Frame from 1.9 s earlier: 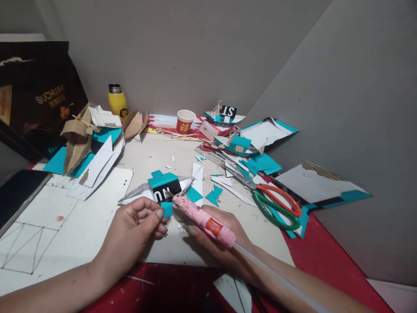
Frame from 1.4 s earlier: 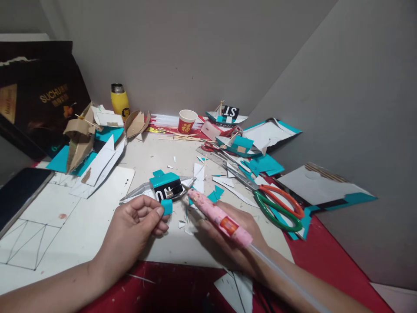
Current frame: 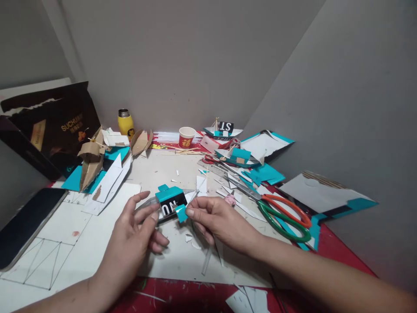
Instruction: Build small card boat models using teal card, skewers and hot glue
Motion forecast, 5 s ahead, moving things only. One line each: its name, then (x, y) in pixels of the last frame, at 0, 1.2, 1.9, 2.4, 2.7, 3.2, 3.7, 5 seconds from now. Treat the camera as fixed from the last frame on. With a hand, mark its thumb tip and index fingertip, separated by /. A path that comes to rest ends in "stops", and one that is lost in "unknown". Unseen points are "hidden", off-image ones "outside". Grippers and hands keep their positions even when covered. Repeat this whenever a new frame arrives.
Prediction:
small teal card tab: (182, 213) (176, 210) (177, 210) (177, 211) (176, 211) (176, 211) (175, 212) (219, 175)
card boat with teal and black canopy: (169, 201) (170, 200) (171, 200) (171, 199) (171, 200) (171, 203) (167, 203) (201, 167)
left hand: (163, 207)/(149, 194) (170, 207)/(159, 191) (171, 207)/(160, 191) (175, 205)/(162, 189) (174, 205)/(162, 190) (166, 207)/(154, 190) (131, 203)/(126, 191) (189, 184)/(184, 191)
right hand: (183, 209)/(191, 220) (177, 204)/(189, 217) (177, 206)/(188, 217) (177, 205)/(187, 217) (176, 205)/(186, 216) (195, 196)/(204, 210) (201, 199)/(193, 191) (188, 191)/(187, 189)

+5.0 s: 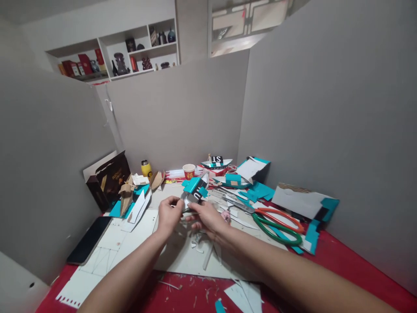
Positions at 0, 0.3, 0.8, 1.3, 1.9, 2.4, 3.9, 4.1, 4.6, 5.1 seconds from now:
card boat with teal and black canopy: (194, 190) (197, 194) (195, 208) (198, 193) (200, 196) (196, 199) (188, 194) (188, 194) (196, 185) (197, 188)
left hand: (185, 198)/(183, 204) (170, 195)/(177, 201) (175, 187)/(183, 191) (171, 186)/(177, 189) (174, 197)/(174, 190) (175, 190)/(179, 191) (173, 191)/(174, 193) (174, 191)/(174, 191) (173, 195)/(171, 190) (173, 198)/(172, 191)
right hand: (186, 204)/(187, 203) (196, 211)/(198, 211) (208, 225)/(211, 221) (208, 204)/(211, 203) (210, 196)/(206, 198) (201, 198)/(202, 203) (206, 199)/(203, 196) (205, 198)/(205, 198) (210, 191)/(213, 192) (212, 192)/(213, 193)

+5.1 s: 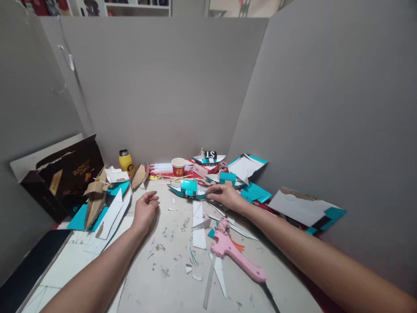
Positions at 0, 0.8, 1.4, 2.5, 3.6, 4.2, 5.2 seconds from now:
small white card triangle: (203, 223) (203, 223) (203, 223) (203, 223) (194, 211) (184, 216) (173, 211)
left hand: (159, 202)/(158, 193) (161, 197)/(160, 194) (168, 200)/(165, 196) (176, 203)/(171, 212) (193, 218)/(188, 218) (184, 216)/(185, 214) (161, 203)/(164, 191)
right hand: (206, 195)/(206, 195) (235, 219)/(237, 224) (252, 215)/(267, 233) (274, 212)/(299, 233) (248, 223)/(270, 240) (253, 220)/(275, 237) (247, 263)/(235, 234)

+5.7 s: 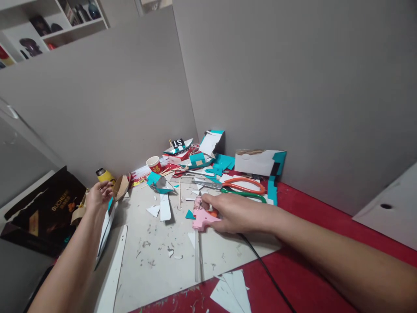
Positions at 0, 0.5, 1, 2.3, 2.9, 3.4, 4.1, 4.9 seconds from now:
pink hot glue gun: (203, 217) (215, 212) (223, 221) hidden (220, 222) stops
white card strip: (165, 207) (165, 207) (165, 207) (165, 207) (165, 207) (190, 217) (186, 210) (179, 198)
left hand: (106, 179)/(110, 181) (108, 180)/(124, 186) (108, 195)/(116, 198) (185, 240)/(178, 227) (178, 237)/(181, 235) (162, 227)/(172, 221) (165, 226)/(167, 221) (161, 219)/(162, 212)
right hand: (211, 224)/(206, 210) (223, 216)/(220, 206) (226, 214)/(226, 207) (160, 206)/(163, 208) (171, 198)/(173, 194) (178, 217)/(172, 198) (177, 211)/(176, 206) (177, 216)/(178, 218)

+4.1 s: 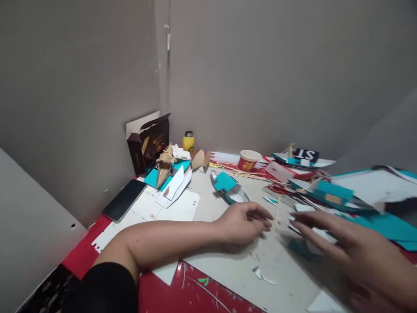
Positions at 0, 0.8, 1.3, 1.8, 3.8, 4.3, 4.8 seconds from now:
white card strip: (288, 227) (327, 220) stops
left hand: (262, 224)/(271, 223) (281, 220)/(275, 211) (261, 208)/(267, 204) (264, 217)/(280, 214) unknown
right hand: (295, 224)/(291, 217) (283, 227)/(276, 227) (281, 204)/(290, 212) (281, 211)/(284, 217) unknown

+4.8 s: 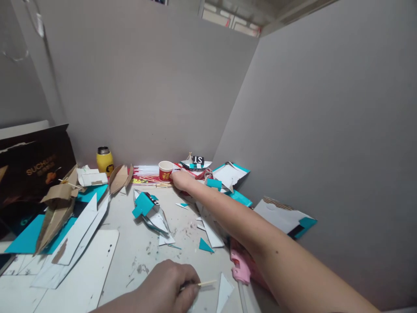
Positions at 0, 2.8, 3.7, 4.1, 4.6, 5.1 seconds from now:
scissors with green and orange handles: (260, 242) (260, 242) (258, 223) (295, 284) (304, 266) (248, 253)
wooden skewers: (202, 284) (191, 280) (186, 270) (183, 267) (194, 295) outside
left hand: (193, 290)/(203, 298) (199, 265)/(193, 272) (196, 257)/(192, 258) (195, 248)/(193, 252) (211, 272)/(207, 278) (215, 285)/(212, 295)
right hand: (172, 185)/(173, 180) (280, 252)/(266, 235) (273, 237)/(271, 233) outside/(269, 279) (252, 273)/(254, 255) (212, 258)/(227, 253)

